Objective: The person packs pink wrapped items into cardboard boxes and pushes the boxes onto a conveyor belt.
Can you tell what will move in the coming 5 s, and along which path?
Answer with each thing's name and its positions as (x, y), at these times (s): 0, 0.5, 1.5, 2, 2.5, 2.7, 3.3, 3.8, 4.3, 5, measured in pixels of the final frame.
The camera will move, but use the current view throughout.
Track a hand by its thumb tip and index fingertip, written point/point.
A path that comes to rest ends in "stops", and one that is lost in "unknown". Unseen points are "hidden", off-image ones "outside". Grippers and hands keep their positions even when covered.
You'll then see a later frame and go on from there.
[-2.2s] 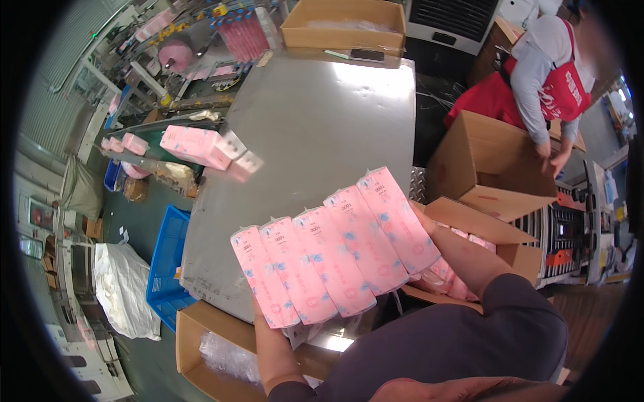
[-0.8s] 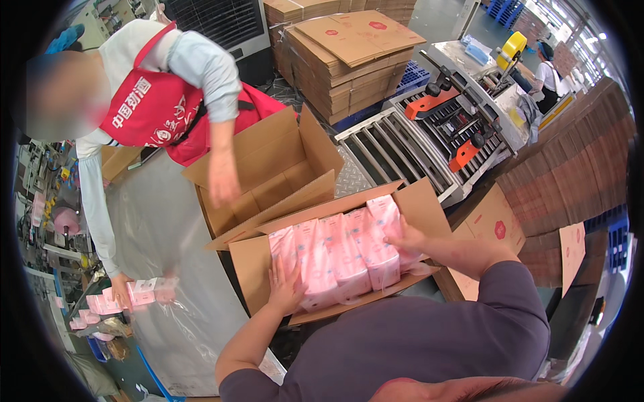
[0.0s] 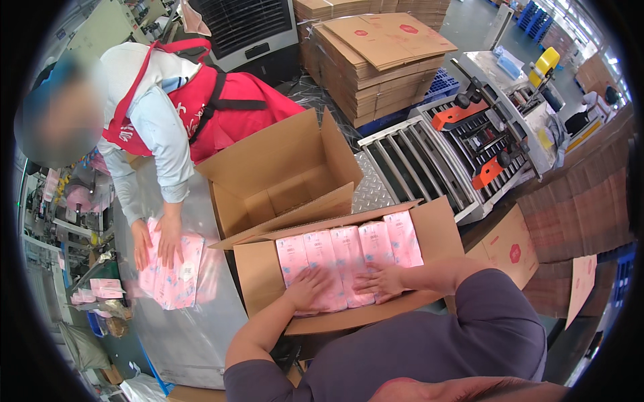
bunch of pink wrapped packs: (347, 261) (351, 263) (347, 245) hidden hidden hidden hidden hidden hidden hidden
cardboard box: (347, 266) (347, 266) (345, 260) (356, 264) (438, 178) (466, 145) (506, 139) (506, 139) (506, 139) hidden
cardboard box: (503, 256) (503, 256) (503, 256) (503, 256) (503, 256) (503, 256) (503, 256) (503, 256) (502, 263) (540, 260)
left hand: (326, 305)/(328, 275) (301, 274)/(285, 247) (312, 280)/(284, 254) (294, 275)/(283, 264) (380, 216)/(361, 213) (408, 168)/(387, 165) (400, 233)/(392, 232) (329, 292)/(323, 293) (306, 308)/(298, 304) (356, 295)/(345, 260)
right hand: (378, 301)/(357, 289) (391, 260)/(385, 232) (369, 234)/(368, 214) (383, 276)/(384, 254) (434, 178)/(435, 160) (455, 149)/(458, 136) (455, 254)/(462, 239) (446, 277)/(446, 267) (463, 268)/(463, 259) (571, 293)/(585, 296)

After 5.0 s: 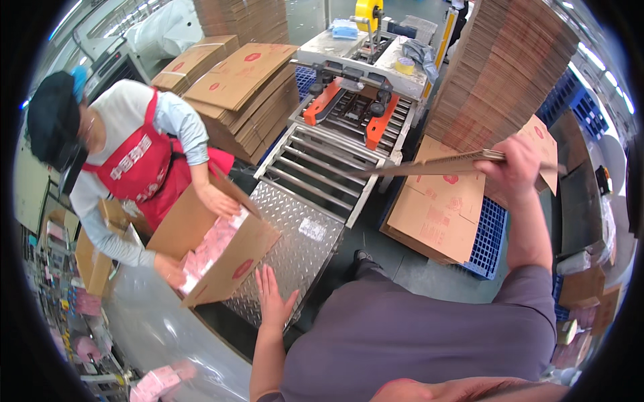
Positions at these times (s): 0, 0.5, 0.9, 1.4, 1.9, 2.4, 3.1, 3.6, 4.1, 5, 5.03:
cardboard box: (453, 164) (270, 288) (267, 276) (282, 265) (282, 256) (275, 281) (284, 269) (292, 265) (267, 286) (260, 291) (260, 291)
left hand: (298, 294)/(268, 270) (244, 339)/(234, 340) (272, 339)/(255, 336) (304, 300)/(292, 286) (288, 284)/(255, 274) (230, 333)/(225, 337) (251, 315)/(247, 313) (258, 322)/(256, 326) (248, 350)/(255, 344) outside outside
right hand: (470, 167)/(496, 155) (330, 217)/(309, 196) (290, 208)/(291, 194) (312, 237)/(306, 236) (282, 232)/(264, 224) (318, 209)/(320, 210) (292, 243)/(279, 222) (336, 184)/(341, 187) (320, 236)/(308, 208) (335, 223)/(334, 215) (335, 224)/(333, 216)

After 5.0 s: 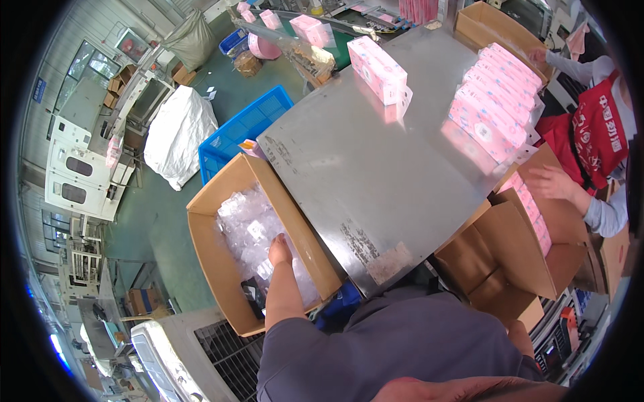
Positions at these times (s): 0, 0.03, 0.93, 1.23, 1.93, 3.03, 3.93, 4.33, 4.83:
small clear plastic bag: hidden hidden (256, 256) (305, 218) (469, 279) stops
bunch of pink wrapped packs: hidden hidden (391, 81) (391, 81) (391, 81) (410, 85) (437, 153) (429, 137) (438, 150)
left hand: (283, 239)/(280, 233) (282, 241)/(279, 235) (267, 281)/(264, 270) (325, 256)/(325, 241) (455, 273)/(458, 250) (380, 91)/(373, 99) (401, 77)/(386, 52) (372, 137)/(376, 124) (365, 113)/(381, 119)
right hand: (495, 330)/(499, 327) (495, 329)/(499, 326) (498, 323)/(501, 318) (492, 322)/(497, 317) (488, 328)/(495, 324) (433, 109)/(459, 104) (471, 180)/(508, 166) (484, 179)/(502, 170) (492, 164)/(477, 161)

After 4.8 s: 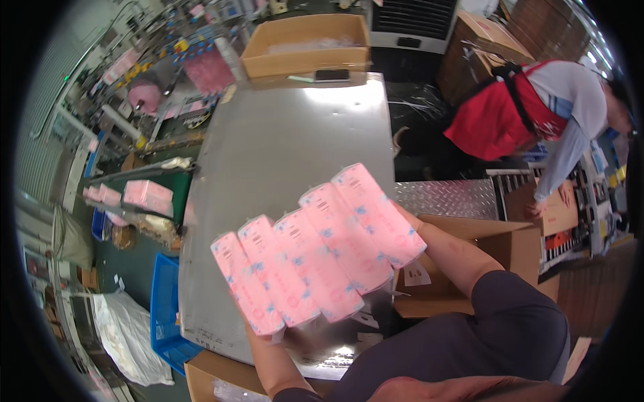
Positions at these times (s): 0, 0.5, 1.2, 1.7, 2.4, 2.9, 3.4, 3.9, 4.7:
bunch of pink wrapped packs: (317, 251) (514, 265) (457, 264) (441, 260) (428, 281) stops
bunch of pink wrapped packs: hidden hidden hidden (236, 206) (357, 221) (313, 207) (297, 210) (294, 211) (320, 257)
left hand: (231, 272)/(249, 257) (354, 240)/(374, 243) (414, 296)/(429, 270) (427, 255)/(421, 240) (327, 201)/(308, 181) (297, 200)/(278, 181) (314, 247)/(295, 223) (209, 192)/(198, 190) (327, 301)/(299, 277)
right hand: (377, 201)/(360, 210) (568, 213)/(552, 215) (471, 292)/(461, 273) (457, 296)/(447, 285) (361, 237)/(355, 199) (334, 222)/(340, 181) (319, 208)/(328, 170) (312, 210)/(316, 173) (365, 271)/(349, 244)

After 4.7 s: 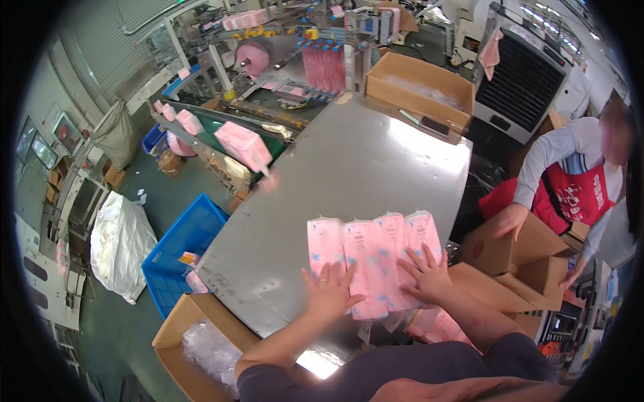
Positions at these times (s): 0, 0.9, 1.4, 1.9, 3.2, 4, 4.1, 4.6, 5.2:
cardboard box: (473, 307) (473, 307) (473, 307) (473, 307) (512, 338) (508, 337) (516, 337) (567, 321) (577, 329)
bunch of pink wrapped packs: (374, 261) (363, 269) (426, 277) (466, 323) (483, 334) hidden hidden hidden hidden
left hand: (362, 299)/(351, 268) (275, 274)/(275, 264) (314, 256)/(332, 249) (442, 291)/(427, 289) (450, 369)/(467, 349) (450, 313)/(443, 300) (455, 324)/(448, 313) (534, 306)/(528, 295) (475, 345)/(466, 341)
right hand: (402, 289)/(401, 262) (437, 253)/(425, 250) (516, 263)/(490, 257) (507, 326)/(497, 327) (493, 353)/(505, 341) (493, 350)/(505, 337) (505, 343)/(515, 331) (555, 320)/(560, 313) (513, 369)/(520, 364)

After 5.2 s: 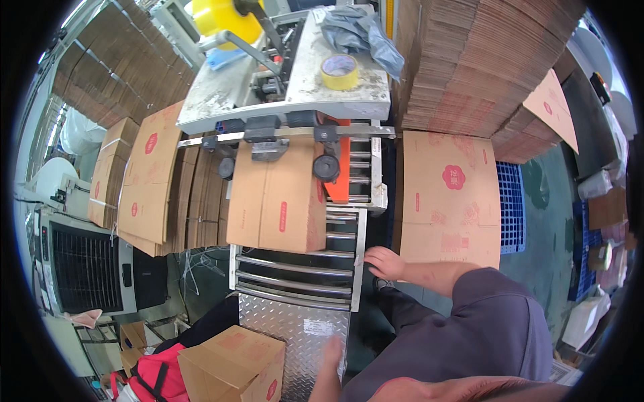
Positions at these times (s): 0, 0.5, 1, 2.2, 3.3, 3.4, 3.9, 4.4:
cardboard box: (450, 201) (450, 201) (475, 217) outside (304, 375) (304, 382) (293, 384) (287, 380)
left hand: (338, 337)/(337, 336) (336, 395)/(338, 396) (330, 394)/(322, 389) outside (317, 397)/outside outside outside outside
right hand: (371, 271)/(364, 259) (409, 275)/(400, 265) (455, 281)/(454, 281) (299, 393)/(293, 378) (304, 392)/(285, 383) (305, 394)/(282, 389) (300, 360)/(290, 348) outside

